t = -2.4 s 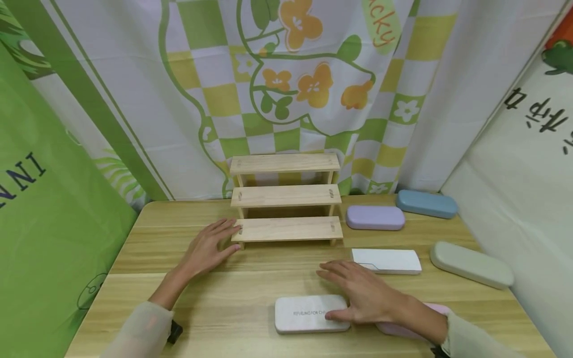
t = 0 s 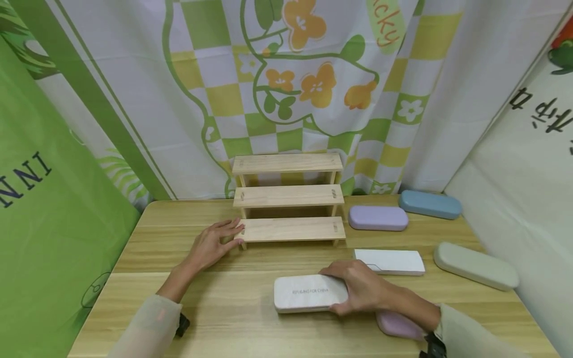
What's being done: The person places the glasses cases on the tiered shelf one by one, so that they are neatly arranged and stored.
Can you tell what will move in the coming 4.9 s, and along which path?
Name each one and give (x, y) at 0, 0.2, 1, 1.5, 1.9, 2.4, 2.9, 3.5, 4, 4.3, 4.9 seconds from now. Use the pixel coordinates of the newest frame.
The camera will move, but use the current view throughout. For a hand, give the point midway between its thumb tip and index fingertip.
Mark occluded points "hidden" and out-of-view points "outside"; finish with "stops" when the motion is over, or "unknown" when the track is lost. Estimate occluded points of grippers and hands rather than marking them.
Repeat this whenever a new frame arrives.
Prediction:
off-white rounded glasses case with printed text: (312, 293) (310, 286) (301, 251) (292, 232) (288, 218) (281, 201) (274, 185) (270, 170) (262, 163) (259, 161) (258, 160)
right hand: (328, 289) (327, 281) (318, 249) (310, 232) (306, 218) (300, 202) (292, 186) (287, 171) (279, 164) (276, 161) (274, 159)

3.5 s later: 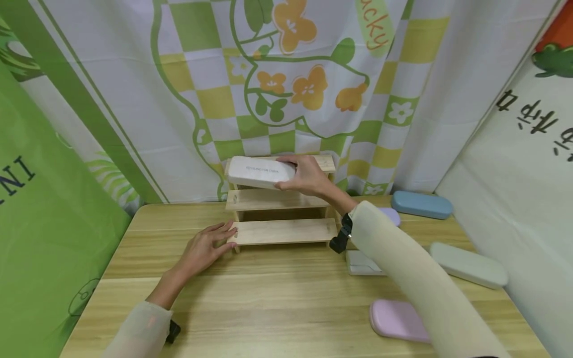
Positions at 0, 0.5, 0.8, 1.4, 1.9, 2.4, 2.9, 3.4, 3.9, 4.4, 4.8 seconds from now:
off-white rounded glasses case with printed text: (262, 172) (255, 165) (252, 163) (250, 163) (248, 162) stops
right hand: (280, 173) (272, 166) (268, 163) (266, 161) (265, 159) (265, 158) (268, 159) (277, 165) (292, 182) (318, 209) (338, 229)

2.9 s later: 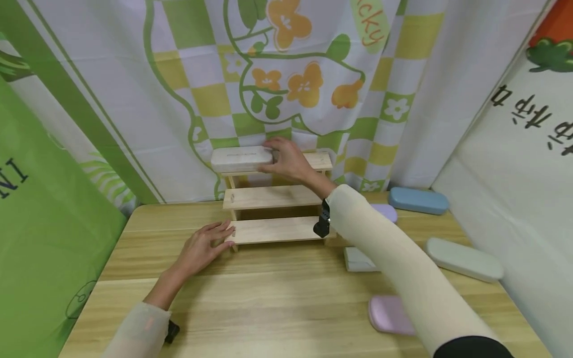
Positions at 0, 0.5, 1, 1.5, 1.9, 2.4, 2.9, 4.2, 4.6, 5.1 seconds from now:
right hand: (264, 158) (274, 164) (289, 180) (315, 207) (336, 226) (358, 248) (376, 268) (403, 307) (406, 312) (404, 313)

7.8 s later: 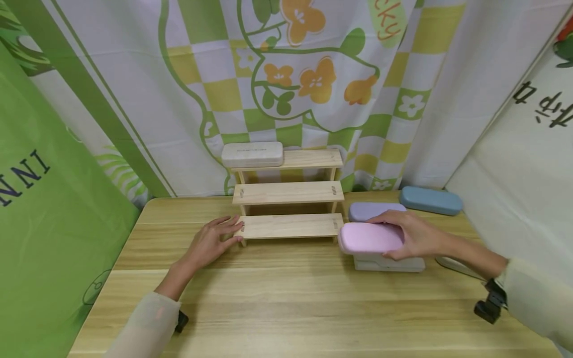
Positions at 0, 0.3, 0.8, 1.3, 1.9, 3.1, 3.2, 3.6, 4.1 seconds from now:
pink glasses case: (376, 239) (370, 231) (362, 215) (356, 201) (346, 184) (329, 159) (328, 158) (325, 155) (321, 154)
right hand: (378, 238) (372, 231) (364, 215) (359, 202) (349, 185) (333, 159) (332, 158) (328, 156) (325, 154)

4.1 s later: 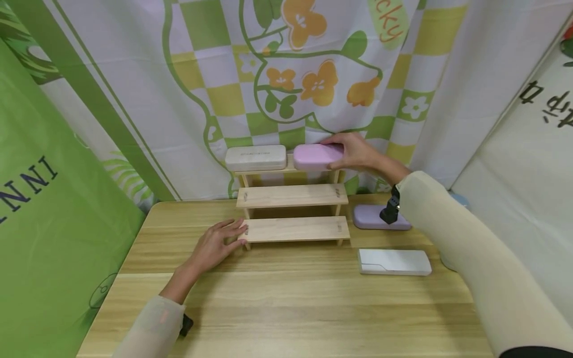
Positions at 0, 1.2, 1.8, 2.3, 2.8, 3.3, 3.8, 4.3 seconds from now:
right hand: (328, 156) (328, 153) (330, 164) (340, 179) (358, 198) (372, 215) (382, 230) (389, 243)

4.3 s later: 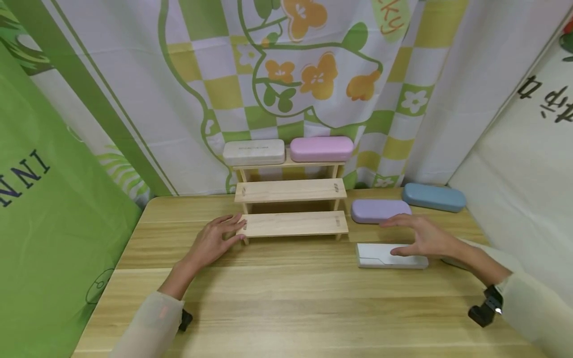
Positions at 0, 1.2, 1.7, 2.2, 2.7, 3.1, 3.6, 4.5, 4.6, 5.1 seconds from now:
white rectangular glasses case: (392, 256) (392, 255) (392, 255) (389, 254) (383, 250) (376, 245) (368, 237) (351, 224) (348, 222) (337, 216)
right hand: (387, 238) (398, 255) (397, 254) (394, 254) (390, 248) (385, 244) (376, 236) (360, 223) (359, 221) (347, 216)

